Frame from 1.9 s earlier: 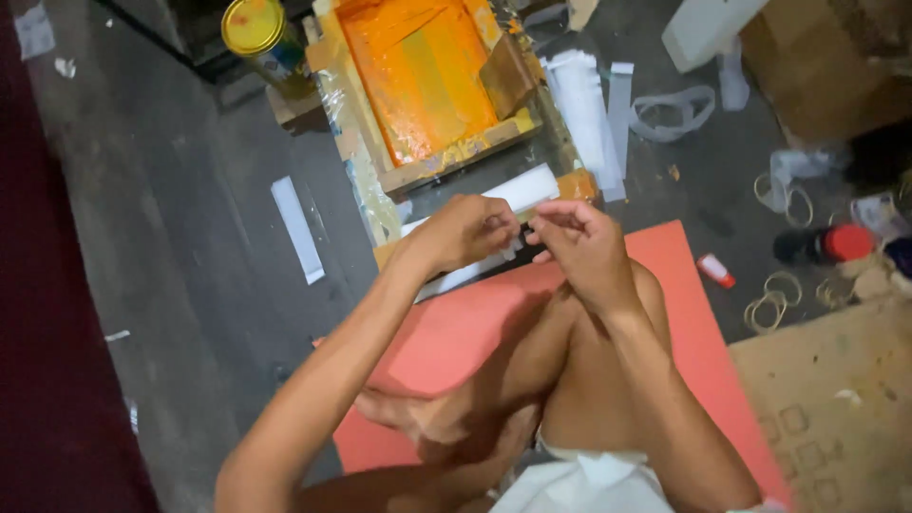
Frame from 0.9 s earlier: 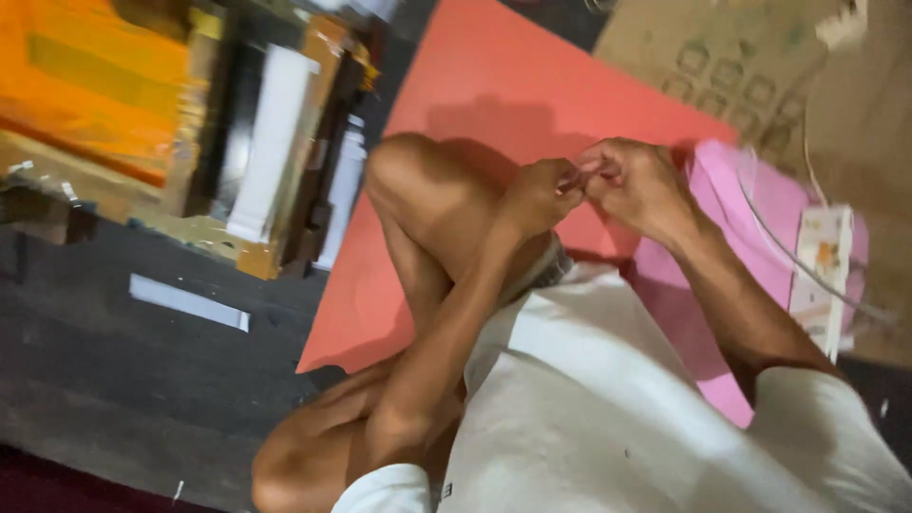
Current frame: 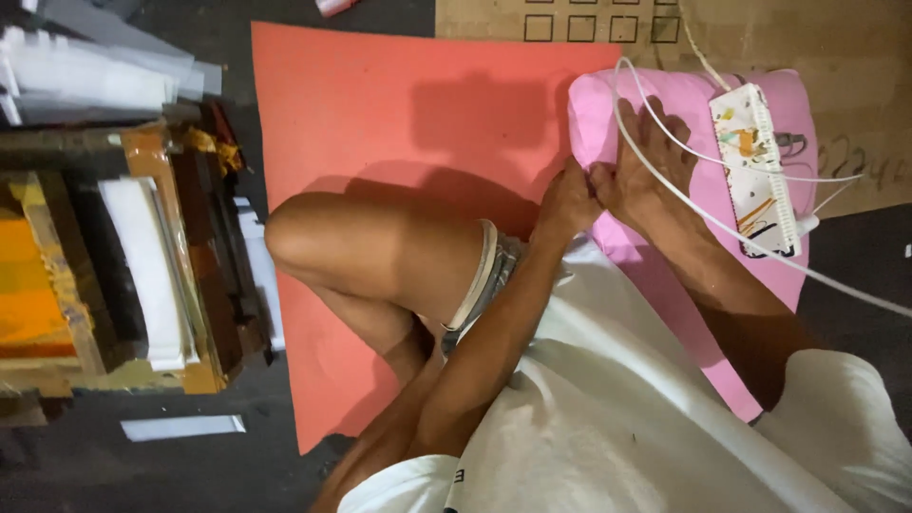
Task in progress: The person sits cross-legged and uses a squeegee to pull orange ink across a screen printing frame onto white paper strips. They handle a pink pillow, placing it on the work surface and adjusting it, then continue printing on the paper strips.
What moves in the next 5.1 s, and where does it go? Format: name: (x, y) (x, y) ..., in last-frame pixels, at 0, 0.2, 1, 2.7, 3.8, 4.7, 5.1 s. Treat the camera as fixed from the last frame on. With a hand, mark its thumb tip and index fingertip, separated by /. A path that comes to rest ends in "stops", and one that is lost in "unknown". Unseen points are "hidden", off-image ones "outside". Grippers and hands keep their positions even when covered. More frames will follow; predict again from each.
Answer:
pink pillow: (691, 235) (694, 233) (660, 213) (603, 152) (490, 203) (464, 234) (464, 234)
white power strip: (755, 171) (755, 171) (687, 83) outside outside outside outside
white charger with cable: (804, 225) (804, 225) (804, 225) (804, 225) (804, 225) outside outside
left hand: (609, 171)/(593, 177) (593, 170)/(589, 174) (505, 157)/(502, 202) (465, 84)/(461, 81) (431, 99)/(447, 99) outside outside
right hand: (597, 172)/(627, 105) (593, 142)/(623, 94) (614, 70)/(619, 45) (567, 13)/(568, 26) (471, 23)/(487, 55) outside outside

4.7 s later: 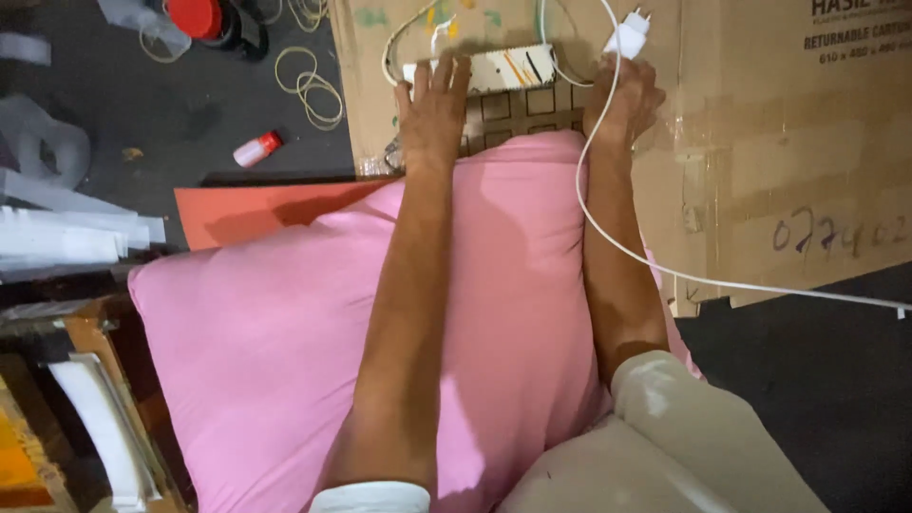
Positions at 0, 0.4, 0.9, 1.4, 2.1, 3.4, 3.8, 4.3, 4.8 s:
pink pillow: (413, 335) (413, 335) (413, 335) (413, 335) (413, 335) (386, 360) (356, 352) (328, 382) (363, 357)
white power strip: (482, 73) (478, 88) (414, 46) (397, 77) (400, 77) (486, 116) stops
white charger with cable: (627, 37) (616, 32) (574, 102) (434, 63) (424, 53) (448, 39) stops
left hand: (438, 107)/(462, 58) (439, 105)/(458, 70) (437, 91)/(410, 38) (435, 127)/(440, 93) (459, 136)/(461, 109) (205, 309)/(203, 316) outside outside outside
right hand: (606, 63)/(607, 58) (589, 68)/(589, 33) (581, 93)/(576, 83) (464, 69)/(459, 52) (419, 122)/(419, 60) (200, 278)/(261, 261) (14, 428)/(42, 407) (107, 225)/(129, 196) (46, 392)/(43, 349)

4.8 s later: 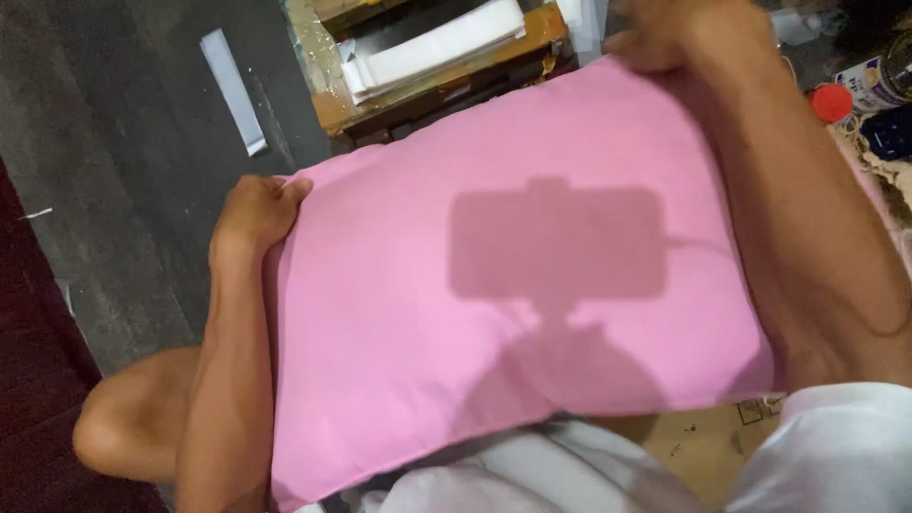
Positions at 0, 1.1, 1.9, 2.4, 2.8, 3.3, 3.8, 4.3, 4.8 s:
pink pillow: (513, 278) (515, 246) (520, 227) (477, 290) stops
left hand: (303, 183)/(297, 213) (415, 164)/(404, 182) (434, 155)/(404, 165) unknown
right hand: (593, 51)/(600, 31) (449, 161)/(477, 139) (491, 115)/(489, 107) (501, 161)/(490, 154) (508, 156)/(526, 169) (535, 91)/(526, 87) outside outside outside

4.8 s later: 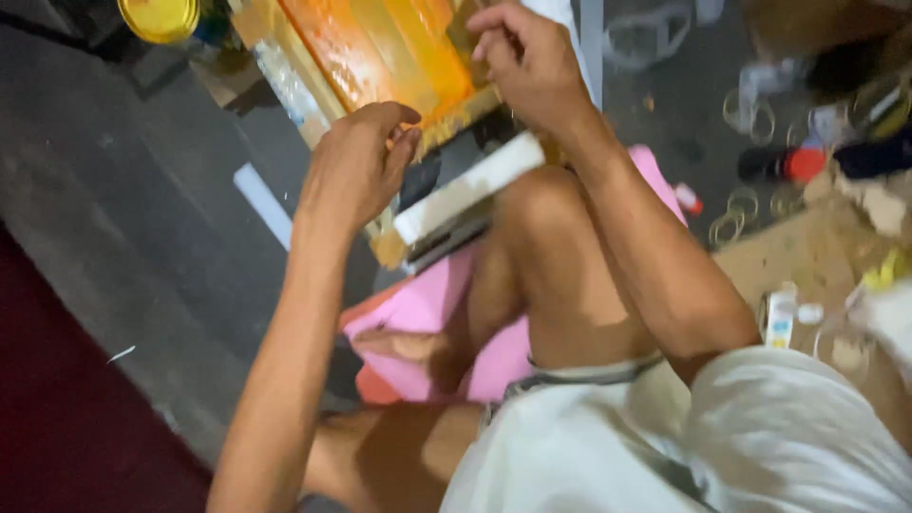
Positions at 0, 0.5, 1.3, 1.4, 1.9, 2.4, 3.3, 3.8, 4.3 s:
left hand: (412, 133)/(416, 120) (417, 44)/(422, 34) (410, 73)/(407, 61) (408, 84)/(404, 71) (476, 194)/(492, 197) (540, 141)/(530, 120) (352, 38)/(359, 45) (350, 19)/(358, 19) (378, 61)/(385, 60)
right hand: (496, 38)/(471, 29) outside (459, 22)/(441, 16) (459, 23)/(442, 14) (503, 22)/(492, 39) (525, 60)/(516, 62) (413, 21)/(402, 29) outside (436, 22)/(415, 28)

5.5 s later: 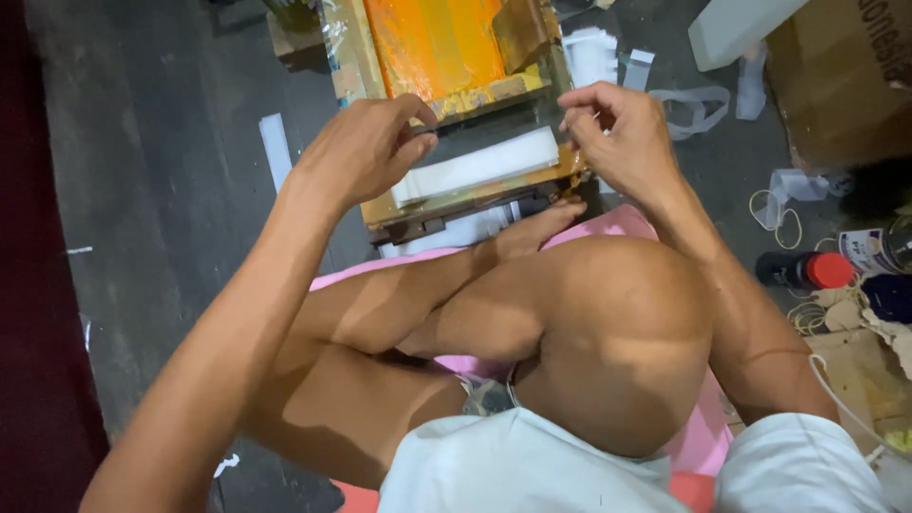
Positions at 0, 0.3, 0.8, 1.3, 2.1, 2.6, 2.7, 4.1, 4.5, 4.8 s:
pink pillow: (492, 363) (492, 363) (492, 363) (492, 363) (512, 377) (515, 367) (513, 363) (502, 364) (517, 358) (513, 385)
left hand: (430, 141)/(430, 122) (472, 118)/(468, 103) (462, 128)/(462, 113) (431, 193)/(433, 181) (473, 309)/(467, 271) (479, 319)/(461, 280) (478, 314)/(459, 278) (474, 273)/(450, 251) (371, 296)/(325, 291) (371, 320)/(361, 335)
right hand: (577, 111)/(559, 108) (600, 100)/(583, 95) (538, 98)/(527, 92) (521, 172)/(512, 163) (527, 296)/(528, 263) (530, 291)/(533, 272) (533, 284)/(535, 267) (517, 229)/(531, 232) (629, 232)/(661, 213) (647, 262)/(658, 257)

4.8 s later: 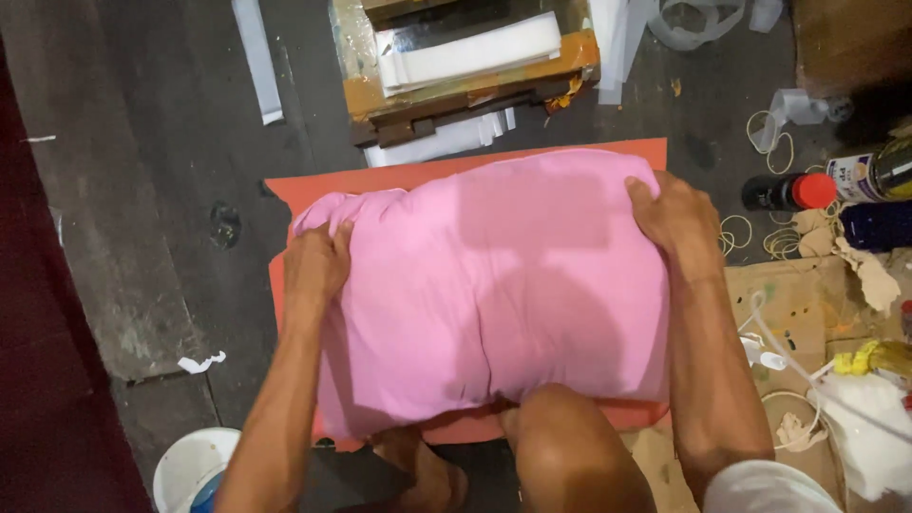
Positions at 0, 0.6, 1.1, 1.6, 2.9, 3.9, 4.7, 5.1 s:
pink pillow: (492, 292) (492, 325) (487, 321) (492, 317) (457, 194) stops
left hand: (353, 227)/(344, 243) (343, 244)/(336, 247) (405, 238)/(388, 207) (436, 230)/(422, 218) (573, 25)/(579, 22) outside outside outside
right hand: (634, 177)/(646, 176) (632, 199)/(654, 184) (553, 210)/(567, 202) (542, 209)/(545, 203) (620, 20)/(617, 0) outside outside outside

